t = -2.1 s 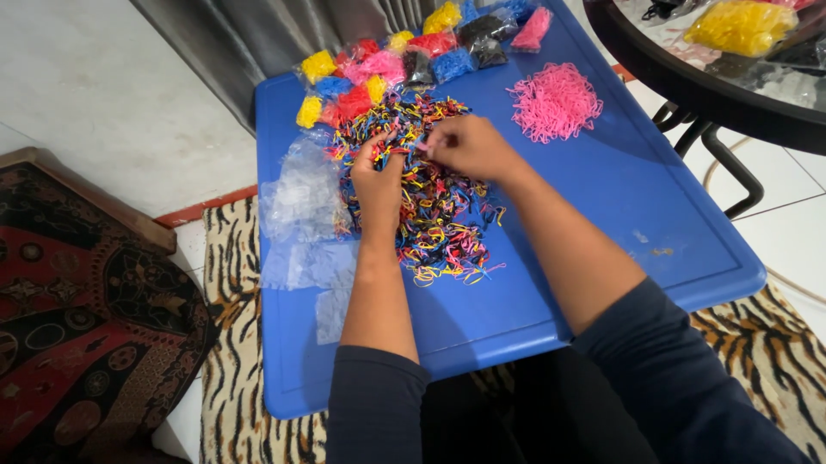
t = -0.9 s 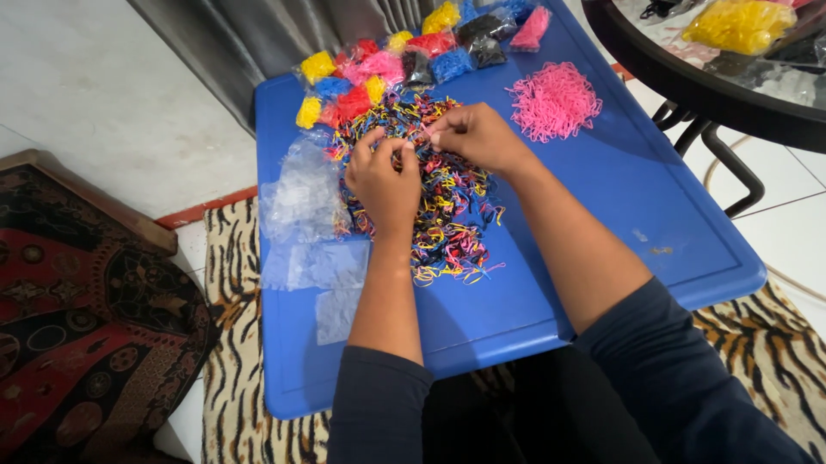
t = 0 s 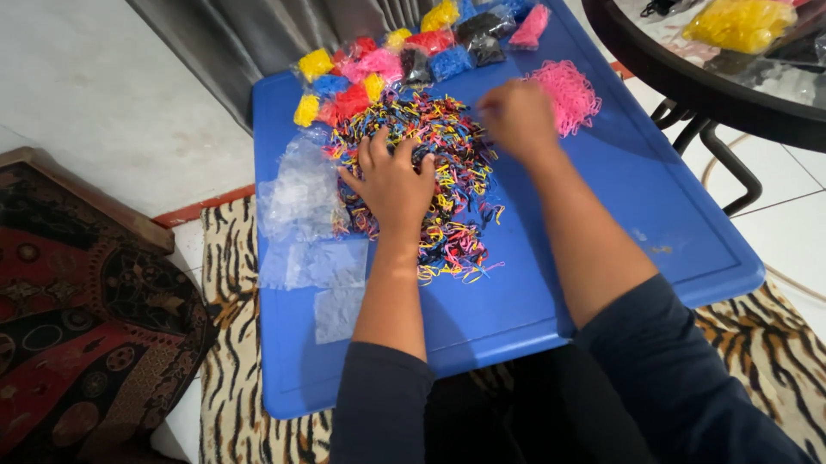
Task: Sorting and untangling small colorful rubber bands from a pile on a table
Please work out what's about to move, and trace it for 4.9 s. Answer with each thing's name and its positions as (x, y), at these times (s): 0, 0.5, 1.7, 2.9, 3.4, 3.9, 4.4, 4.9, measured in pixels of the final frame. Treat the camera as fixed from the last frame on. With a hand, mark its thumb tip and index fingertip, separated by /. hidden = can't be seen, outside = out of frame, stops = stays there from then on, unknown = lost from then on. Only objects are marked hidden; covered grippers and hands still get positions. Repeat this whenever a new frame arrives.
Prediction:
small bunch of pink rubber bands: hidden (439, 134) (465, 139) (422, 144) (438, 128) (423, 144) (423, 142) (416, 145)
left hand: (429, 159)/(416, 144) (413, 165)/(410, 155) (425, 172)/(424, 158) (408, 152)/(414, 147) (415, 158)/(414, 143) (406, 158)/(416, 145) (416, 151)/(420, 143) (409, 150)/(414, 142)
right hand: (493, 108)/(480, 108) (436, 137)/(435, 133) (465, 144)/(462, 132) (427, 145)/(425, 140) (444, 128)/(438, 125) (430, 142)/(432, 140) (423, 139)/(422, 136) (415, 148)/(413, 140)

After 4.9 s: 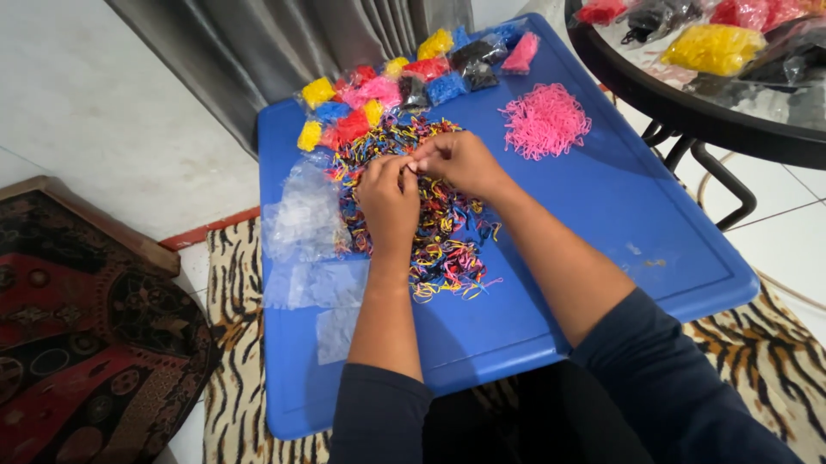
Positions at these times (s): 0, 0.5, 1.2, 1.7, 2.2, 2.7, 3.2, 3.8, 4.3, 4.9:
left hand: (408, 170)/(413, 162) (405, 167)/(412, 151) (414, 174)/(385, 120) (377, 169)/(380, 154) (411, 174)/(397, 164) (400, 168)/(399, 155) (406, 167)/(404, 165) (425, 171)/(421, 168) (413, 174)/(413, 168) (428, 175)/(385, 165)
right hand: (414, 168)/(412, 161) (500, 140)/(500, 134) (417, 163)/(416, 158) (403, 206)/(403, 189) (433, 158)/(429, 152) (423, 156)/(422, 148) (422, 146)/(412, 142) (417, 159)/(416, 147) (528, 122)/(529, 125) (444, 175)/(440, 157)

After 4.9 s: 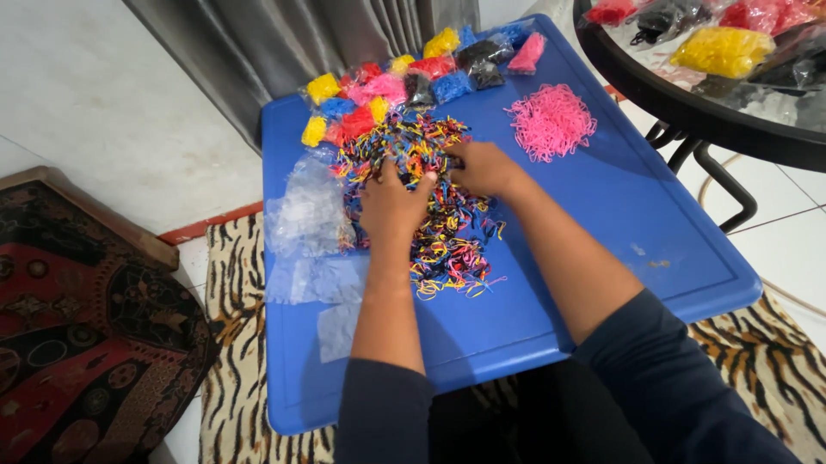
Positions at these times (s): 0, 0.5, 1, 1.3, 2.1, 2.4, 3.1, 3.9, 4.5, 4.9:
small bunch of pink rubber bands: hidden hidden (425, 150) (443, 145) (414, 167) (429, 151) (497, 122) hidden hidden hidden
left hand: (432, 172)/(389, 161) (406, 166)/(381, 145) (422, 169)/(405, 147) (407, 168)/(390, 154) (395, 165)/(387, 162) (415, 166)/(395, 152) (433, 173)/(425, 157) (428, 183)/(419, 159) (420, 172)/(413, 158) (434, 183)/(417, 154)
right hand: (447, 173)/(444, 155) (442, 161)/(437, 152) (421, 152)/(417, 144) (443, 145)/(438, 142) (413, 172)/(410, 161) (428, 146)/(426, 147) (496, 126)/(495, 124) (515, 120)/(515, 117) (411, 168)/(409, 161) (427, 147)/(424, 143)

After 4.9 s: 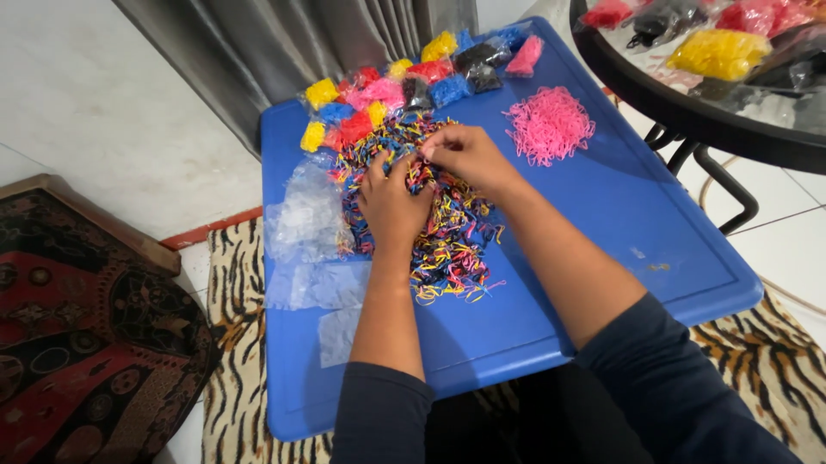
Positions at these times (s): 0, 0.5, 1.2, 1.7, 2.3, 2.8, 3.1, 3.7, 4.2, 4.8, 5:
left hand: (430, 188)/(414, 160) (407, 166)/(417, 152) (326, 167)/(325, 153) (387, 169)/(376, 158) (403, 162)/(383, 136) (413, 183)/(407, 153) (413, 183)/(406, 157) (402, 174)/(395, 159) (478, 221)/(448, 172) (417, 188)/(414, 160) (418, 189)/(416, 165)
right hand: (423, 153)/(420, 149) (527, 130)/(522, 131) (421, 277)/(387, 255) (431, 192)/(419, 169) (428, 185)/(416, 159) (422, 157)/(417, 153) (426, 160)/(418, 150) (463, 138)/(463, 134) (497, 143)/(486, 138) (450, 182)/(441, 181) (451, 166)/(445, 167)

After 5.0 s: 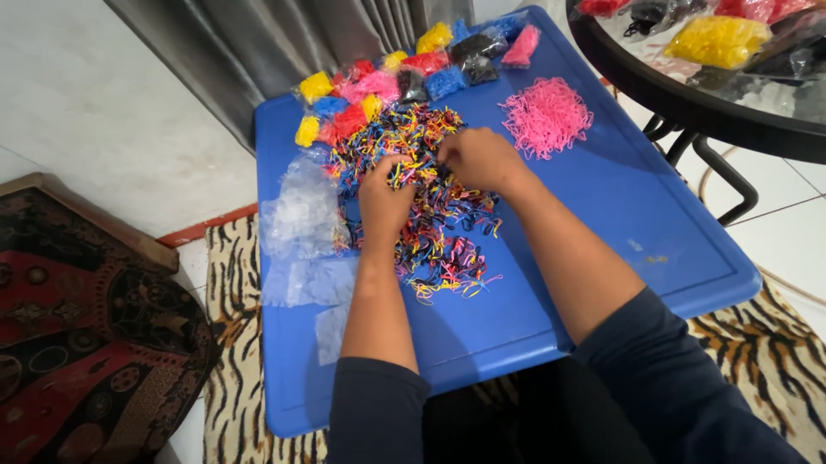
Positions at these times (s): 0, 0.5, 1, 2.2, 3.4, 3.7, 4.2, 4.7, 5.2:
small bunch of pink rubber bands: hidden (416, 168) (432, 149) (431, 150) (425, 145) (436, 139) (432, 152) (495, 109) hidden
left hand: (415, 184)/(412, 160) (414, 180)/(409, 160) (410, 181)/(406, 157) (424, 176)/(414, 148) (425, 163)/(419, 162) (408, 168)/(402, 158) (426, 158)/(425, 156) (410, 165)/(411, 159) (376, 157)/(357, 124)
right hand: (448, 160)/(442, 161) (417, 173)/(413, 168) (433, 153)/(431, 149) (427, 155)/(423, 159) (425, 140)/(417, 144) (441, 136)/(431, 137) (431, 142)/(424, 146) (492, 109)/(490, 114) (423, 150)/(413, 135)

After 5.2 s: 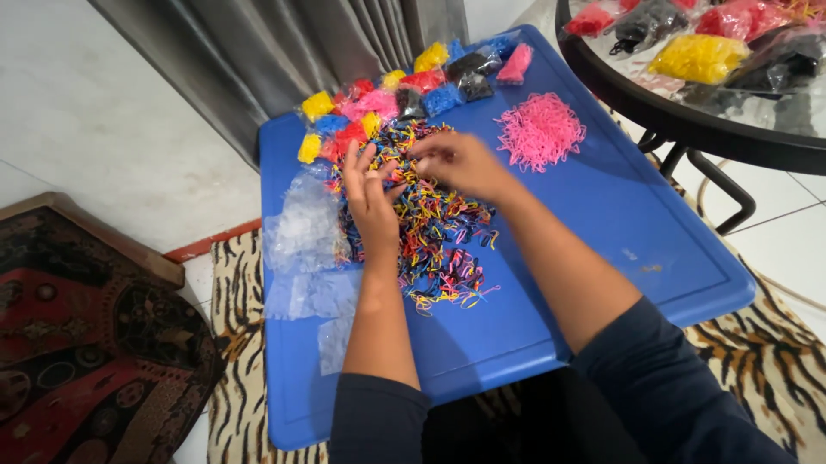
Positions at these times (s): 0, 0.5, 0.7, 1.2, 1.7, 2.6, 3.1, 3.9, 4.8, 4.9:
small bunch of pink rubber bands: hidden hidden (433, 175) (427, 171) (410, 165) (404, 173) (419, 163) hidden hidden hidden
left hand: (373, 174)/(354, 143) (367, 174)/(372, 158) (405, 181)/(404, 173) (391, 180)/(381, 171) (395, 180)/(393, 175) (394, 180)/(394, 178) (398, 184)/(396, 186) (403, 182)/(403, 178) (345, 184)/(346, 177) (346, 183)/(346, 177)
right hand: (418, 166)/(408, 152) (429, 175)/(430, 170) (429, 179)/(427, 172) (422, 173)/(422, 169) (406, 166)/(399, 157) (407, 175)/(402, 167) (419, 158)/(416, 156) (514, 137)/(519, 134) (418, 295)/(411, 299) (407, 258)/(396, 267)

